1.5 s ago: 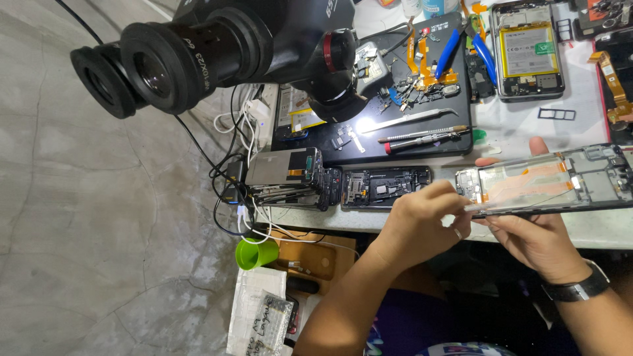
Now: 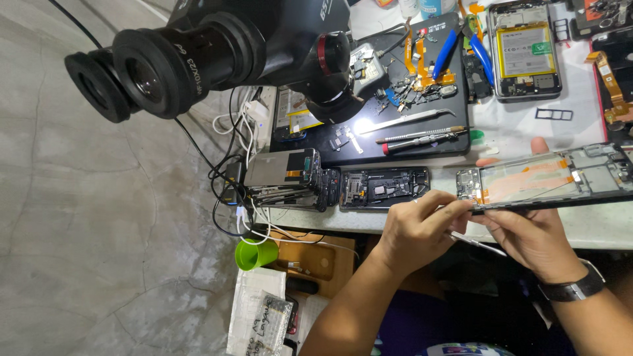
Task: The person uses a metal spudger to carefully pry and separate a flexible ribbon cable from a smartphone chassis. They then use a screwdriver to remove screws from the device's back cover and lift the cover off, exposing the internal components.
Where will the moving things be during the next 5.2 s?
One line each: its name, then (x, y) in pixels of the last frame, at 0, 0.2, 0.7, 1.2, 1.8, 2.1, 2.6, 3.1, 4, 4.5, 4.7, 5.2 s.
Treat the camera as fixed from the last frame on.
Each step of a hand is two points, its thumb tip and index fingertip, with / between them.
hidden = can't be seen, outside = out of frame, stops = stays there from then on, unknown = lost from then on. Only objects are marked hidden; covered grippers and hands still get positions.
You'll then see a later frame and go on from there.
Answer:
smartphone chassis with orange ribbon cables: (546, 180) (546, 180) (545, 178) (543, 176) (541, 178) (541, 182) (539, 220) (533, 241) (530, 222) (537, 223) (535, 225) (537, 213)
metal spudger: (469, 241) (475, 247) (465, 217) (486, 214) (472, 210) (400, 198) (420, 212) (433, 206) (438, 231) (449, 245) (446, 241) (438, 186)
left hand: (452, 220)/(467, 201) (463, 215)/(469, 202) (460, 219)/(467, 206) (467, 218)/(461, 209) (470, 218)/(466, 207) (400, 187)/(430, 205) (449, 214)/(445, 207) (452, 224)/(450, 213) (443, 219)/(448, 215) (438, 221)/(456, 217) (444, 217)/(456, 218) (457, 212)/(457, 206)
right hand: (494, 213)/(537, 138) (493, 214)/(537, 139) (495, 211)/(506, 158) (480, 216)/(526, 134) (490, 219)/(526, 144) (486, 218)/(537, 139) (479, 219)/(493, 167) (533, 197)/(496, 180) (516, 184)/(472, 170) (471, 221)/(475, 178) (481, 215)/(477, 172) (470, 222)/(512, 162)

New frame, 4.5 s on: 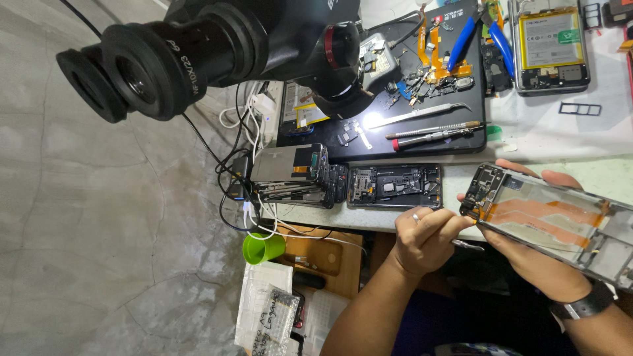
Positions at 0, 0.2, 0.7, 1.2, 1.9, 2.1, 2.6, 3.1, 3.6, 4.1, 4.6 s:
smartphone chassis with orange ribbon cables: (554, 222) (552, 225) (556, 212) (558, 191) (559, 187) (559, 184) (563, 183) (565, 182) (557, 185) (558, 177) (558, 175)
metal spudger: (461, 244) (457, 240) (450, 183) (451, 190) (487, 202) (488, 206) (511, 236) (477, 214) (470, 248) (466, 202) (467, 196)
left hand: (449, 219)/(469, 215) (456, 215)/(468, 216) (469, 210)/(469, 204) (475, 217)/(472, 204) (486, 222)/(480, 211) (491, 215)/(480, 210) (493, 229)/(497, 208) (497, 223)/(488, 204) (481, 226)/(479, 218) (480, 211)/(477, 198) (484, 204)/(474, 194)
right hand: (483, 220)/(488, 174) (495, 213)/(491, 168) (483, 221)/(530, 159) (501, 224)/(513, 171) (506, 223)/(523, 163) (505, 221)/(527, 158) (509, 216)/(530, 152) (511, 213)/(538, 147) (501, 223)/(526, 148) (513, 209)/(520, 156) (516, 201)/(523, 158)

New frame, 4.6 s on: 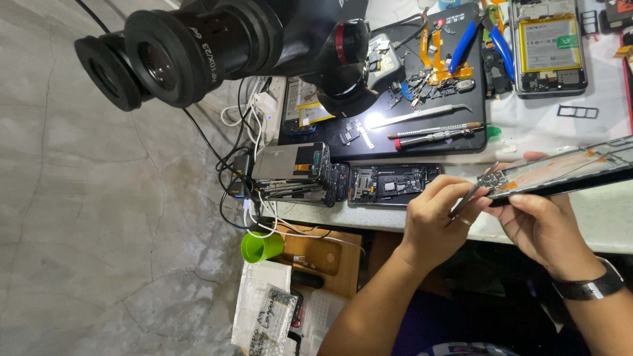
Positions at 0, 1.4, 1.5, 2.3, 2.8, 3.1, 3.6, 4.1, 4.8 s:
smartphone chassis with orange ribbon cables: (561, 173) (620, 164) (615, 163) (606, 173) (610, 169) (607, 171) (605, 171) (599, 174) (596, 180)
metal spudger: (472, 192) (481, 197) (474, 203) (485, 202) (494, 205) (495, 210) (488, 203) (489, 213) (461, 209)
left hand: (489, 200)/(479, 190) (510, 187)/(507, 176) (508, 185)/(498, 177) (521, 178)/(513, 167) (523, 185)/(524, 175) (519, 189)/(521, 180) (516, 181)/(514, 172) (514, 185)/(513, 178) (502, 205)/(490, 197)
right hand: (518, 198)/(526, 156) (551, 185)/(568, 128) (553, 180)/(574, 130) (540, 190)/(536, 184) (548, 189)/(548, 186) (538, 193)/(543, 193) (526, 196)/(525, 188) (528, 198)/(529, 178) (545, 199)/(566, 141)

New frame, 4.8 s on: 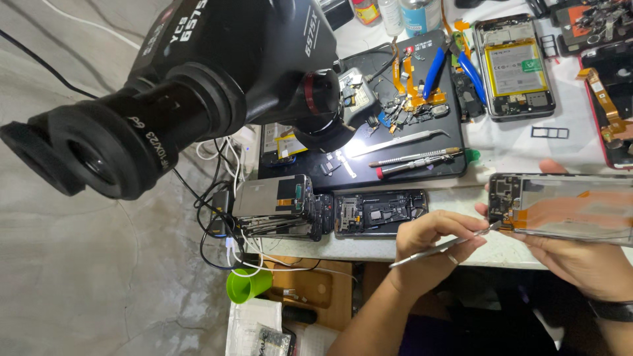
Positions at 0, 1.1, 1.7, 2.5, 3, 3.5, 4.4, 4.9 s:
metal spudger: (443, 246) (437, 260) (447, 272) (438, 235) (433, 237) (438, 225) (442, 214) (444, 217)
left hand: (483, 241)/(471, 234) (473, 249)/(469, 254) (481, 253)/(477, 255) (473, 242)/(461, 242) (474, 242)/(462, 237) (475, 228)/(482, 226) (494, 221)/(488, 223) (499, 226)/(493, 228)
right hand: (525, 227)/(539, 168) (513, 229)/(505, 189) (523, 229)/(531, 167) (515, 237)/(516, 196) (520, 227)/(521, 176) (513, 220)/(524, 168) (514, 222)/(540, 156) (521, 229)/(549, 158)

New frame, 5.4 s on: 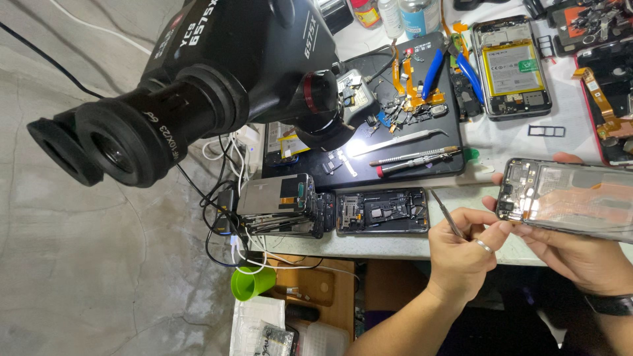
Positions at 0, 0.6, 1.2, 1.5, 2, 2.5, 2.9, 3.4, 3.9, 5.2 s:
smartphone chassis with orange ribbon cables: (578, 199) (577, 200) (575, 199) (573, 198) (569, 196) (567, 195) (565, 197) (566, 196) (563, 200) (558, 191)
metal spudger: (448, 217) (450, 222) (444, 224) (424, 236) (436, 224) (442, 230) (438, 236) (435, 226) (434, 235) (467, 247)
left hand: (502, 225)/(498, 224) (507, 231)/(501, 232) (495, 230)/(490, 232) (399, 223)/(452, 226) (463, 222)/(463, 209) (473, 224)/(472, 214) (475, 220)/(473, 213) (474, 219)/(469, 213) (471, 232)/(473, 229) (488, 228)/(480, 221)
right hand: (523, 224)/(548, 160) (526, 228)/(550, 161) (525, 228)/(542, 164) (519, 226)/(537, 162) (515, 221)/(530, 158) (513, 218)/(527, 150) (507, 218)/(525, 151) (509, 219)/(527, 152) (507, 221)/(518, 158) (501, 228)/(498, 220)

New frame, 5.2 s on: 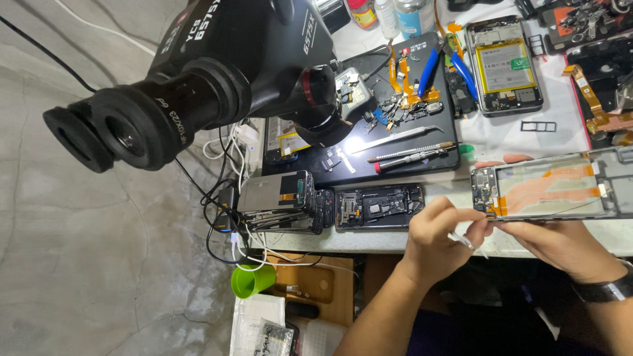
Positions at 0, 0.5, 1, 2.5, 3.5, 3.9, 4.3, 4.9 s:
smartphone chassis with orange ribbon cables: (557, 187) (553, 169) (524, 187) (528, 190) (529, 190) (529, 185) (529, 187) (527, 191)
metal spudger: (467, 242) (457, 211) (446, 222) (454, 233) (451, 222) (448, 220) (449, 214) (432, 230)
left hand: (487, 223)/(480, 216) (485, 221)/(479, 222) (501, 235)/(476, 189) (466, 219)/(463, 209) (462, 215)/(462, 199) (464, 209)/(465, 195) (463, 210)/(464, 195) (456, 230)/(452, 223)
right hand: (501, 224)/(498, 216) (498, 220)/(497, 162) (487, 238)/(484, 188) (518, 224)/(513, 206) (502, 219)/(527, 197) (502, 220)/(513, 195) (503, 216)/(510, 194) (517, 216)/(516, 197)

